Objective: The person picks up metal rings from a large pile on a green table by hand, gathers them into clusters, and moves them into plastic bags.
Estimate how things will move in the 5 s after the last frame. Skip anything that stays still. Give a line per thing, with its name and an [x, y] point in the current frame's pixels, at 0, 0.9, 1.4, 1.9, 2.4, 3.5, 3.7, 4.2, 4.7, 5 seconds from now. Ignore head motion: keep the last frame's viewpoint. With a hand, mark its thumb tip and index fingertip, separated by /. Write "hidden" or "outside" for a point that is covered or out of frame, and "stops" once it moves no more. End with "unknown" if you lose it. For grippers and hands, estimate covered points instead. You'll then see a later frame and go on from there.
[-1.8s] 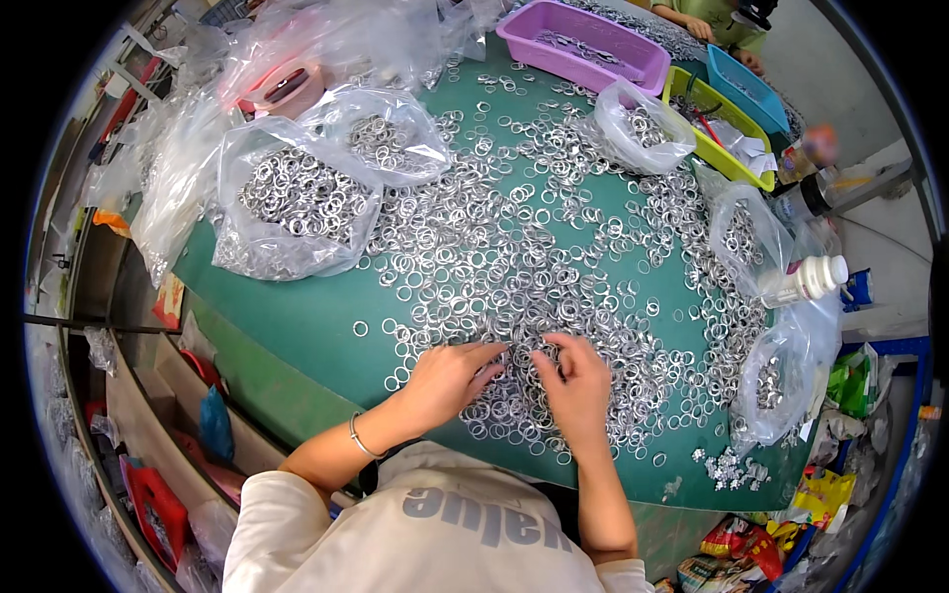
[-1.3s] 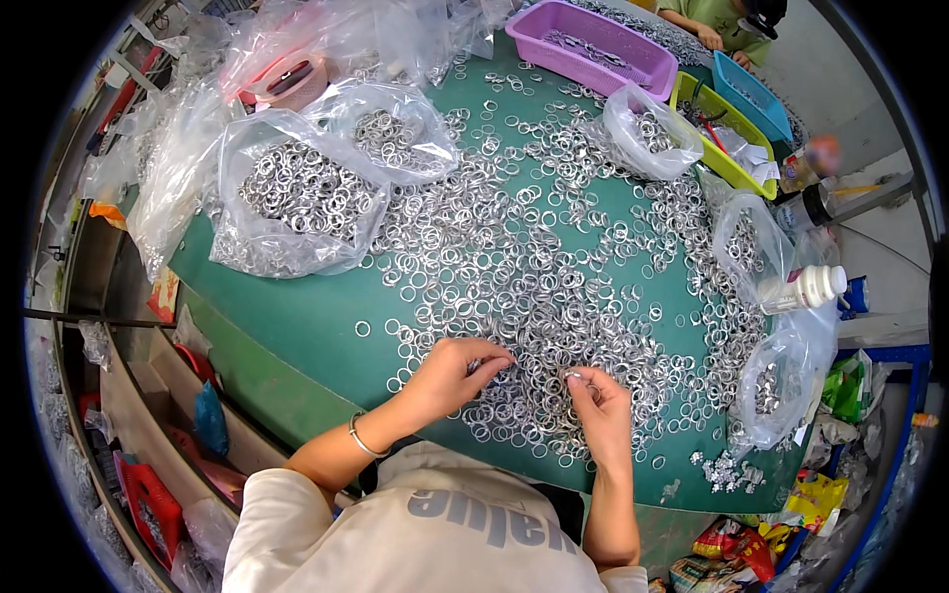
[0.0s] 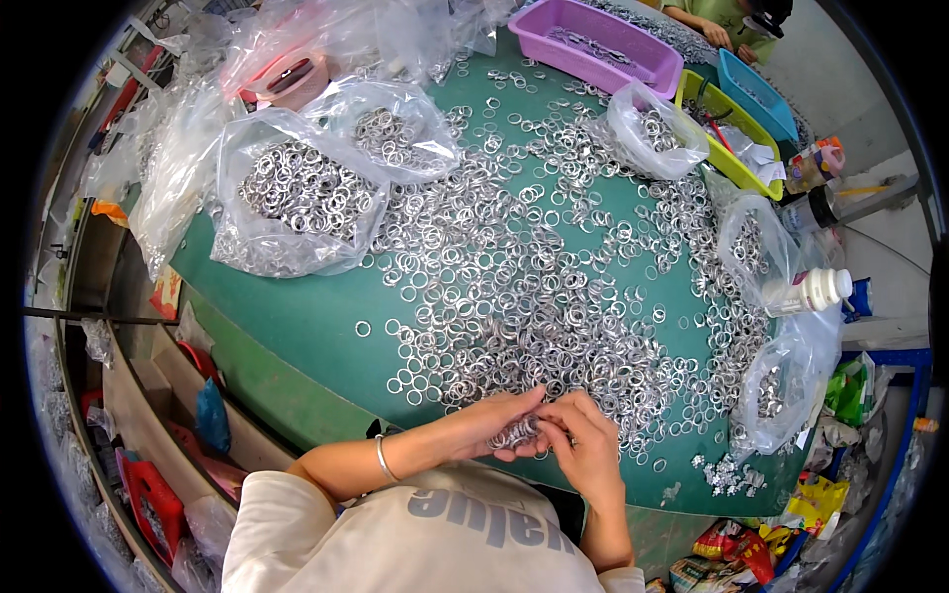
bunch of silver metal rings: [515, 434] [500, 447] [482, 422] [464, 391] [464, 394] [461, 428] [461, 429] [458, 433] [458, 427] [455, 450]
silver metal ring: hidden hidden [535, 366] [506, 388] [506, 386] [526, 422] stops
left hand: [542, 391]/[551, 434] [533, 418]/[552, 434] [504, 380]/[526, 383] [495, 390]/[508, 390] [499, 398]/[511, 390] [506, 431]/[512, 417] [505, 437]/[513, 423] [497, 443]/[507, 430] [498, 434]/[509, 436] [494, 422]/[505, 441]
right hand: [549, 422]/[547, 414] [530, 348]/[534, 323] [534, 378]/[540, 367] [509, 401]/[508, 374] [508, 399]/[506, 382] [532, 424]/[527, 411] [529, 426]/[525, 414] [528, 434]/[524, 422] [530, 442]/[522, 441] [532, 436]/[518, 431]

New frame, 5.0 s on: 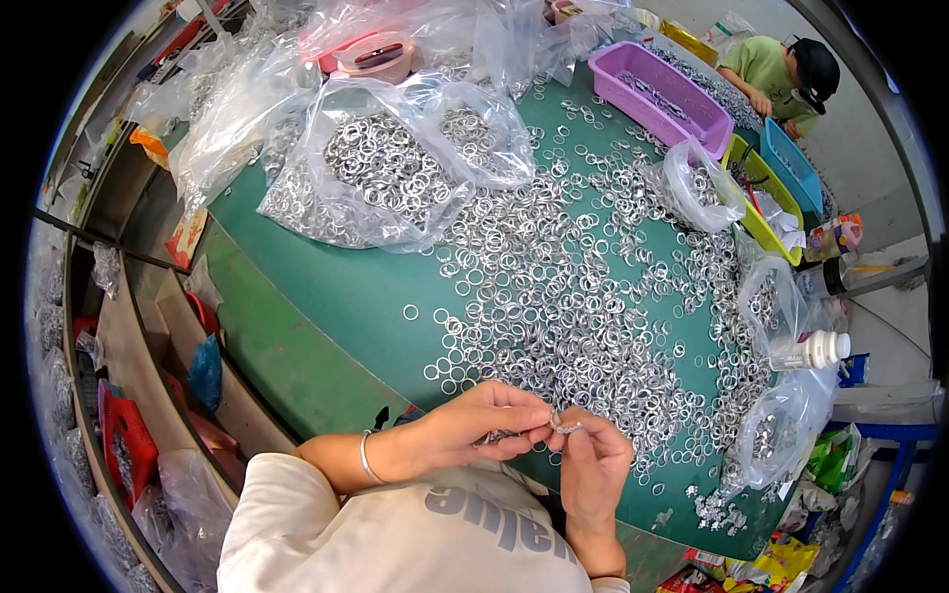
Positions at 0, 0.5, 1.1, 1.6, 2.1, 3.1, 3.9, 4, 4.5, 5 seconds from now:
bunch of silver metal rings: [498, 436] [504, 435] [507, 435] [509, 414] [503, 423] [497, 416] [485, 431] [490, 423] [518, 456] [517, 444]
silver metal ring: [566, 424] [565, 420] [561, 420] [565, 424] [557, 426] [559, 430] [552, 440] [555, 437] [578, 440] [746, 529]
left hand: [541, 413]/[546, 433] [544, 409]/[546, 433] [538, 404]/[545, 438] [542, 418]/[556, 427] [539, 434]/[554, 419] [533, 434]/[544, 422] [526, 445]/[535, 434] [529, 439]/[537, 437] [556, 427]/[576, 438] [549, 422]/[560, 422]
right hand: [572, 431]/[559, 426] [582, 421]/[569, 410] [579, 424]/[565, 428] [573, 427]/[566, 413] [564, 432]/[563, 416] [556, 437]/[553, 426] [560, 441]/[551, 432] [565, 439]/[554, 430] [563, 452]/[566, 442] [747, 529]/[747, 529]

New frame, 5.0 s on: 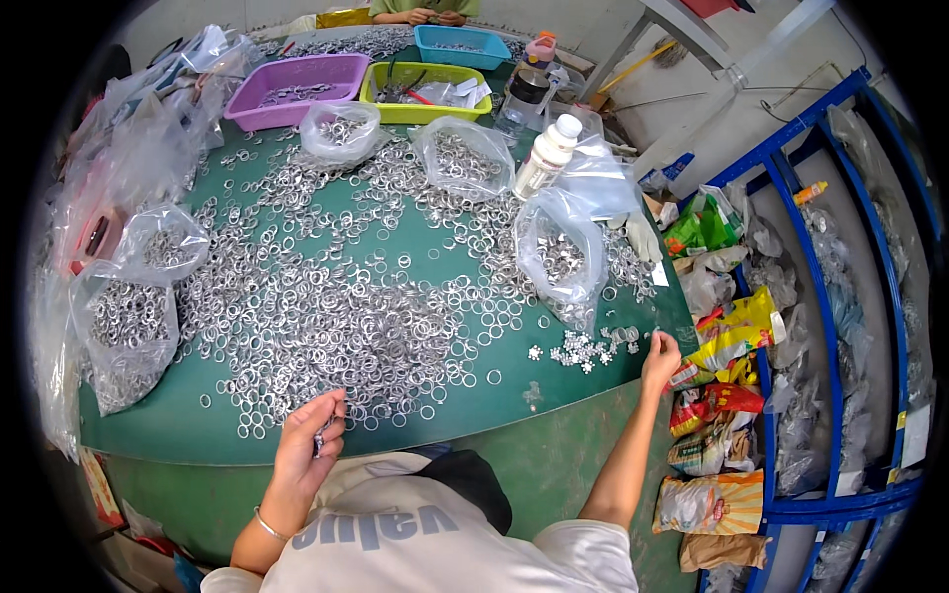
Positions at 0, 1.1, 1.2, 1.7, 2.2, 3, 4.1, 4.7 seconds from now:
bunch of silver metal rings: [322, 436] [321, 417] [322, 412] [313, 395] [303, 377] hidden hidden hidden
left hand: [328, 401]/[341, 394] [322, 378]/[341, 380] [327, 379]/[340, 370] [332, 352]/[328, 340] [316, 346]/[321, 351] [338, 311]/[337, 304] [327, 332]/[326, 326] [324, 361]/[322, 357]
right hand: [656, 334]/[657, 334] [468, 337]/[460, 321] [443, 333]/[438, 311] [432, 339]/[426, 321] [420, 324]/[419, 314] [388, 299]/[391, 292] [428, 327]/[427, 321] [362, 356]/[357, 339]

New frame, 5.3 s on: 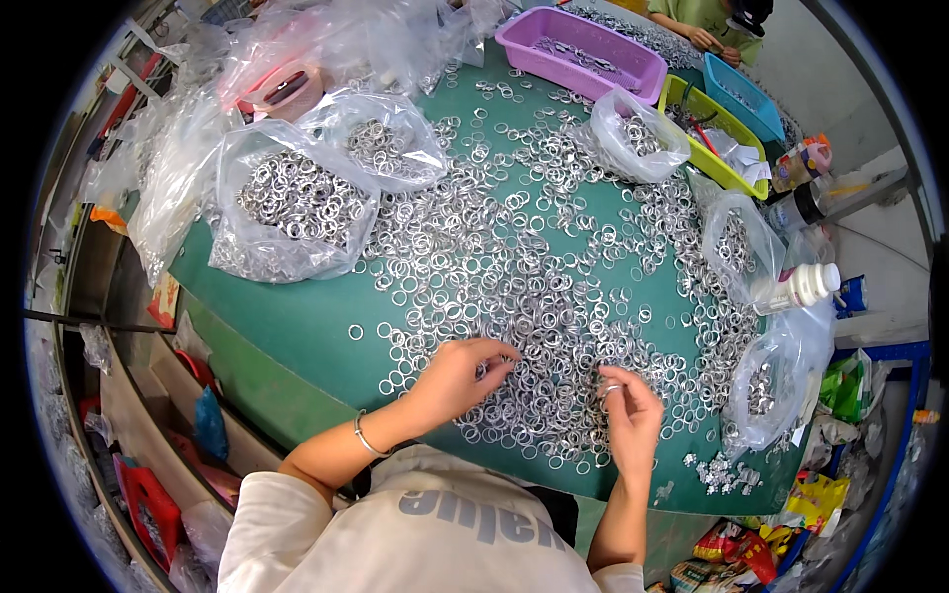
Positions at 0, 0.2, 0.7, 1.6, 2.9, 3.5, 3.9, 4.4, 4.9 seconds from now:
bunch of silver metal rings: [483, 369] [503, 422] [453, 452] [423, 439] [407, 415] [411, 414] [429, 407] hidden hidden
silver metal ring: [611, 390] [564, 402] hidden hidden hidden hidden hidden hidden hidden
silver metal ring: hidden hidden hidden hidden hidden hidden hidden [670, 372] [701, 389]
left hand: [510, 368]/[516, 355] [535, 393]/[547, 405] [485, 425]/[485, 454] [442, 404]/[457, 415] [420, 395]/[428, 387] [425, 394]/[434, 389] [450, 392]/[463, 384] [596, 326]/[618, 322] [625, 359]/[620, 353]
right hand: [604, 390]/[600, 369] [558, 403]/[555, 391] [575, 407]/[582, 388] [626, 419]/[639, 405] [707, 329]/[729, 321] [597, 330]/[625, 308] [609, 371]/[611, 364] [670, 378]/[676, 369] [684, 372]/[682, 368]

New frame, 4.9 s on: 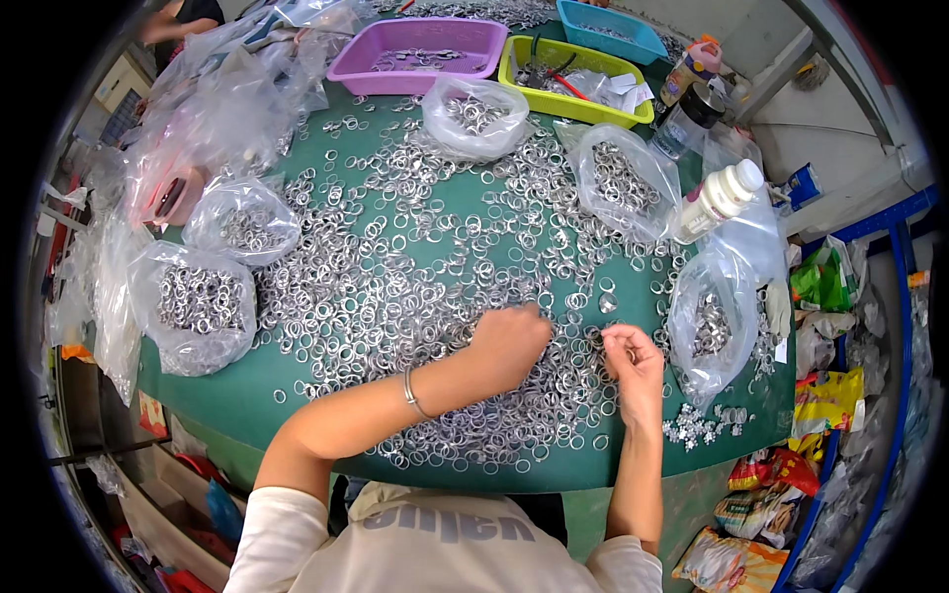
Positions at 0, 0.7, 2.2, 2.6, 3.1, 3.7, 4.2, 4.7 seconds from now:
bunch of silver metal rings: hidden [492, 341] [486, 347] [492, 414] [462, 437] [278, 361] [470, 319] [610, 175]
silver metal ring: [630, 350] [644, 340] [605, 321] hidden hidden hidden hidden hidden
left hand: [538, 343]/[531, 339] [520, 323]/[534, 320] [518, 328]/[529, 336] [509, 372]/[530, 395] [491, 390]/[513, 401] [256, 328]/[273, 327] [458, 290]/[489, 286] [599, 148]/[616, 148]
right hand: [603, 338]/[601, 334] [645, 324]/[646, 336] [610, 328]/[610, 333] [563, 355]/[549, 367] [482, 446]/[477, 442] [510, 410]/[506, 403] [527, 412]/[520, 404] [549, 410]/[542, 404]

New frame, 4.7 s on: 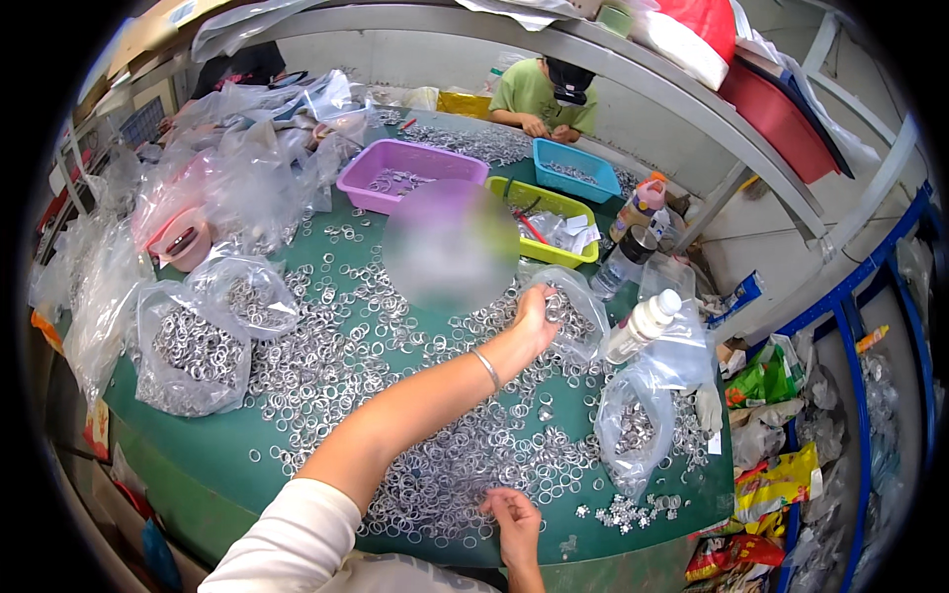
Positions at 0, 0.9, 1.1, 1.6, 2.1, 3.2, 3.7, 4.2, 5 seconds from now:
left hand: [549, 286]/[563, 286] [380, 540]/[370, 496] [383, 527]/[369, 480] [403, 489]/[409, 476] [394, 480]/[399, 470] [435, 446]/[448, 441] [448, 494]/[458, 487] [448, 476]/[452, 475] [442, 473]/[447, 474]
right hand: [495, 497]/[488, 492] [431, 528]/[447, 485] [436, 518]/[450, 476] [440, 499]/[445, 494] [519, 493]/[511, 497] [536, 467]/[525, 460] [473, 499]/[478, 487] [491, 494]/[492, 492] [484, 497]/[485, 494]

